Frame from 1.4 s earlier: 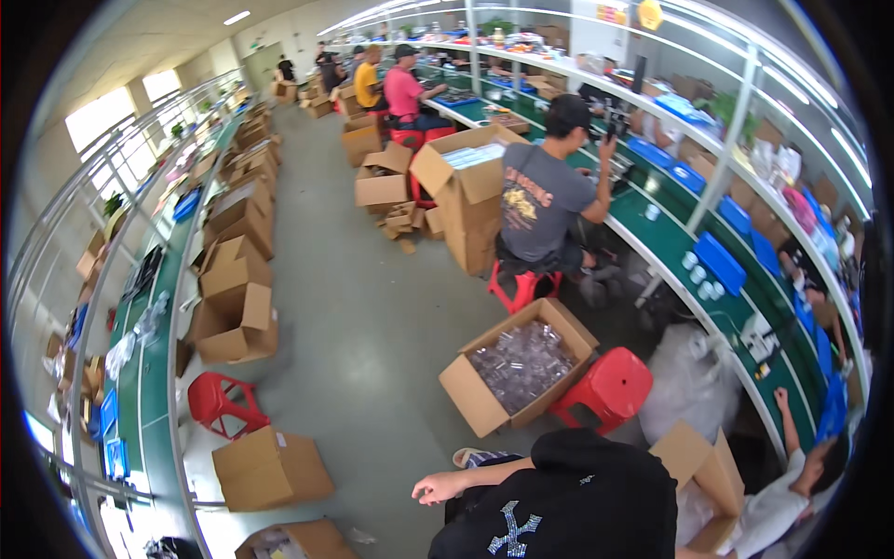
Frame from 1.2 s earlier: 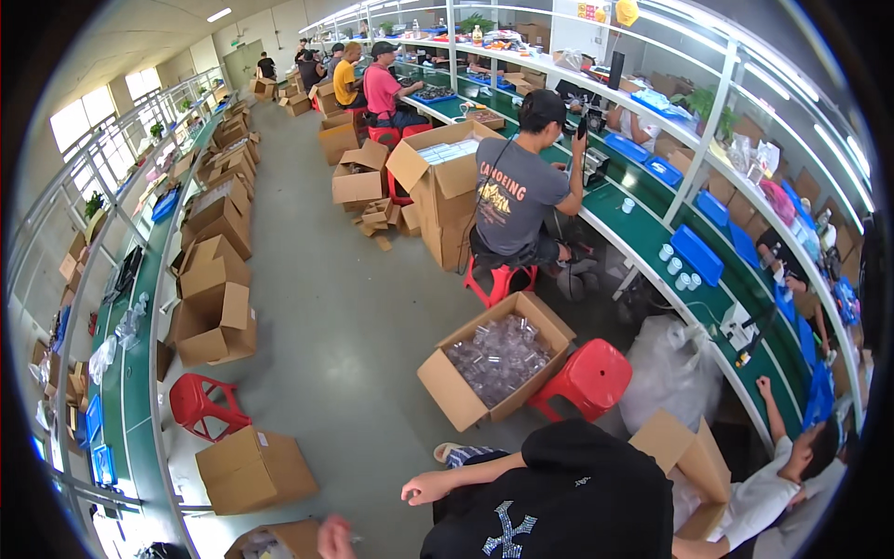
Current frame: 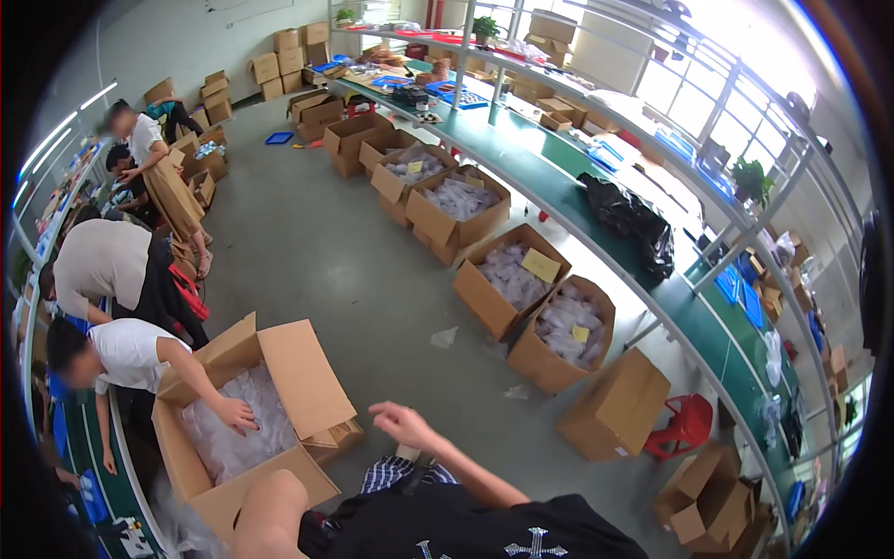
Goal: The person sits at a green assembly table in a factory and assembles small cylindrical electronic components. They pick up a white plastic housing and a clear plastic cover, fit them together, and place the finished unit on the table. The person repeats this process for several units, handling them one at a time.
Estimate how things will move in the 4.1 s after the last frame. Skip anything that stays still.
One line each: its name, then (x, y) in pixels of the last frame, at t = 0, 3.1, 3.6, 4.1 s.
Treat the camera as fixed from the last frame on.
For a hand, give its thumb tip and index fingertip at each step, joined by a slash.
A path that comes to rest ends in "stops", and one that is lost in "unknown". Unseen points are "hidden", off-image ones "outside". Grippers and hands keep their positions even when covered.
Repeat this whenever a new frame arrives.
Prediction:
right hand: (378, 423)/(373, 413) (87, 254)/(58, 157) (367, 76)/(359, 35) (302, 46)/(292, 24)

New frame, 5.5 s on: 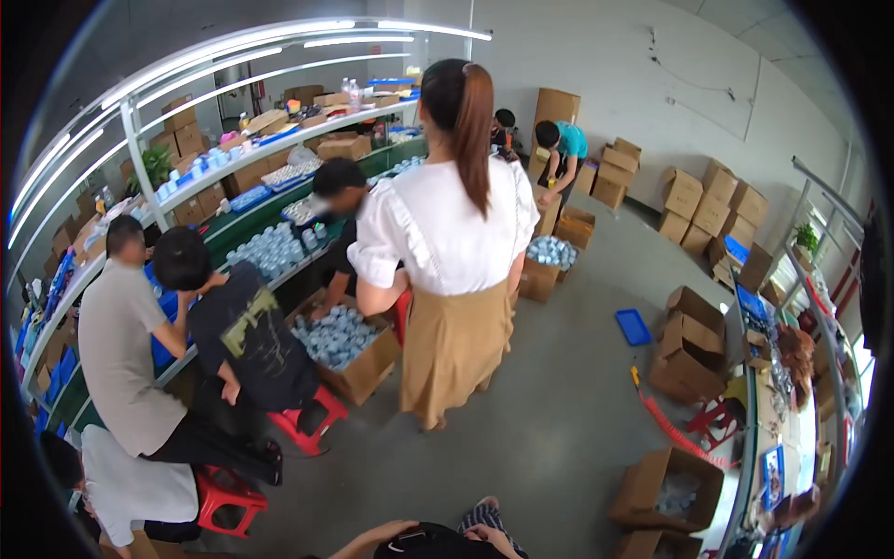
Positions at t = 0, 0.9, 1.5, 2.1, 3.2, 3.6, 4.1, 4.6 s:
orange and blue tape dispenser: hidden (281, 106) (281, 106) (281, 106) (281, 106) (279, 107) (282, 93) (273, 129)
left hand: (408, 525)/(411, 530) (465, 403)/(456, 410) (403, 438)/(403, 448) (342, 367)/(343, 373) (289, 286)/(292, 292) (278, 264)/(281, 270) (274, 258)/(277, 264) (289, 298)/(294, 303)
right hand: (466, 537)/(460, 533) (500, 395)/(497, 392) (428, 307)/(421, 308) (346, 262)/(343, 263) (284, 114)/(285, 114) (285, 110)/(285, 108) (286, 99)/(287, 97) (266, 147)/(270, 145)

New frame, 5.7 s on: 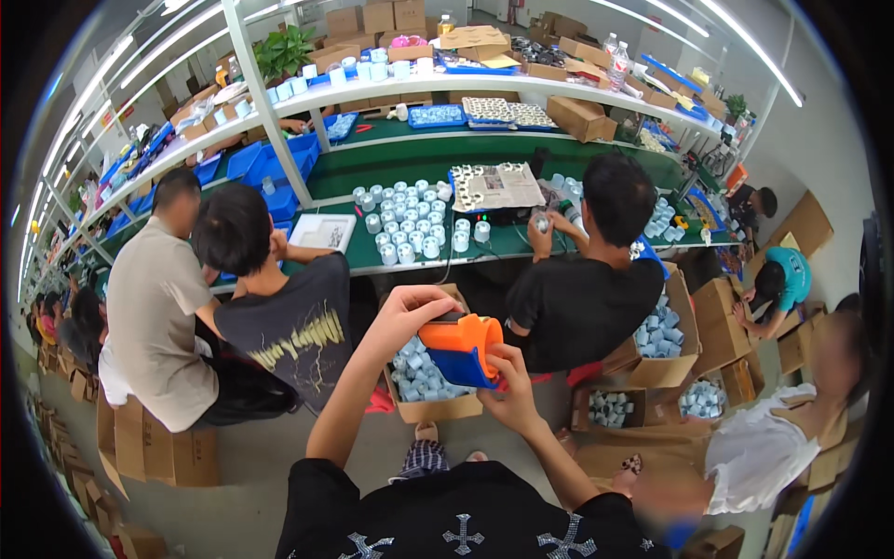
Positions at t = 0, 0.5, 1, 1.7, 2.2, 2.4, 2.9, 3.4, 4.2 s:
orange and blue tape dispenser: (462, 349) (443, 466) (317, 524) (286, 514) (294, 504) (307, 506) (404, 547) outside outside
strip of clear packing tape: hidden hidden hidden hidden (291, 420) (298, 416) (351, 397) (430, 401) (460, 419)
left hand: (446, 304)/(454, 312) (414, 474)/(426, 467) (283, 479)/(276, 467) (278, 443)/(279, 448) (282, 406)/(287, 414) (291, 378)/(295, 390) (326, 295)/(330, 308) (399, 257)/(401, 272) (450, 335)/(449, 346)
right hand: (483, 386)/(485, 363) (482, 398)/(464, 356) (394, 506)/(419, 477) (343, 536)/(335, 506) (339, 512)/(336, 493) (354, 514)/(353, 497) outside/(444, 554) outside outside

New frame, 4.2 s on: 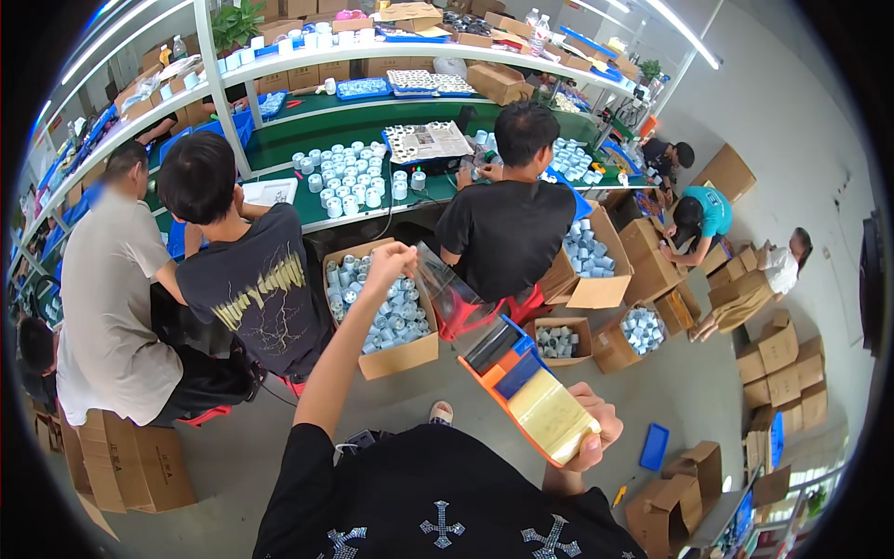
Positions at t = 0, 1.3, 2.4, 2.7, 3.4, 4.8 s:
orange and blue tape dispenser: (531, 393) (652, 517) hidden hidden hidden hidden
strip of clear packing tape: (450, 291) (541, 409) outside outside outside hidden
left hand: (414, 245)/(414, 256) (556, 416)/(556, 424) outside outside outside unknown
right hand: (591, 441)/(571, 423) (659, 542)/(643, 543) outside unknown

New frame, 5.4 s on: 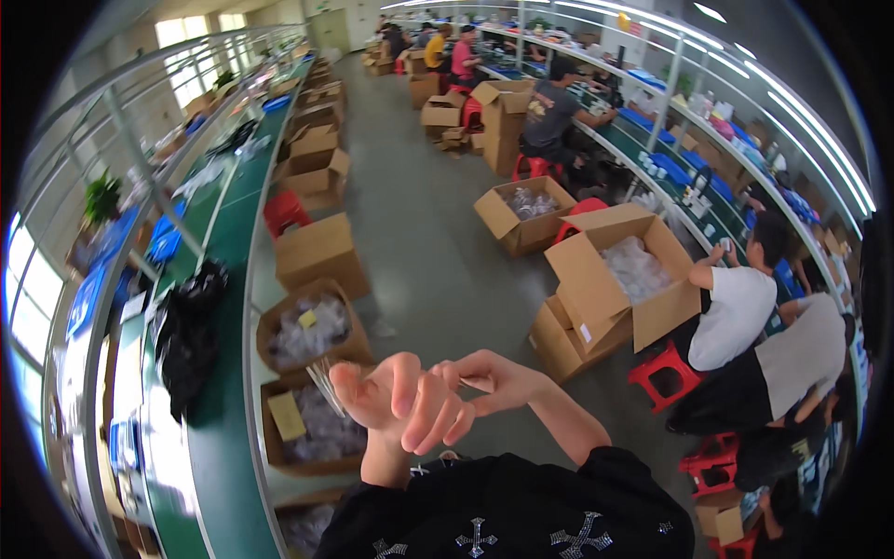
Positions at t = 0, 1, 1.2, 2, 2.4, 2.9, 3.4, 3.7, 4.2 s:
strip of clear packing tape: (328, 389) (524, 158) (544, 146) (590, 141) (606, 139) (631, 131) (652, 149) (663, 183) (646, 229)
left hand: (335, 362)/(390, 408) (519, 187)/(532, 209) (512, 170)/(525, 178) (581, 170)/(579, 171) (603, 160)/(604, 160) (638, 155)/(638, 157) (656, 154)/(659, 156) (666, 186)/(669, 190) (658, 237)/(659, 241)
right hand: (462, 415)/(447, 401) (530, 134)/(533, 126) (556, 128)/(563, 119) (595, 113)/(611, 101) (615, 120)/(617, 110) (637, 110)/(636, 104) (652, 144)/(652, 139) (661, 182)/(664, 175) (639, 219)/(646, 218)

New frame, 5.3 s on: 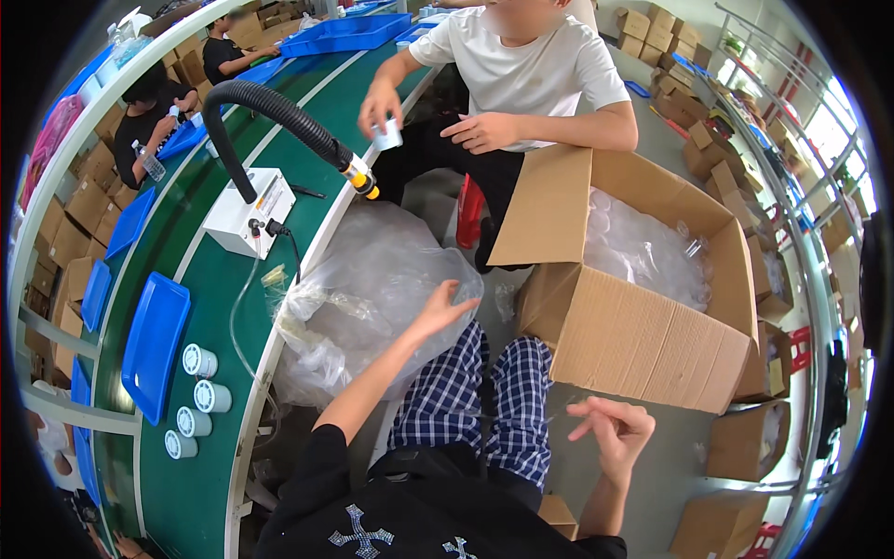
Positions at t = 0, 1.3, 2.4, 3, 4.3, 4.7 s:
strip of clear packing tape: (542, 416) (520, 391) (521, 391) (520, 389) (353, 282) (332, 312)
left hand: (476, 300)/(458, 282) (350, 279)/(342, 278) (368, 297)/(367, 298) (361, 279)/(356, 290) (355, 300)/(368, 302) (346, 306)/(355, 290)
right hand: (592, 412)/(584, 397) (556, 383)/(546, 375) (551, 387)/(543, 380) (546, 389)/(539, 382) (360, 262)/(355, 258) (334, 287)/(329, 287)

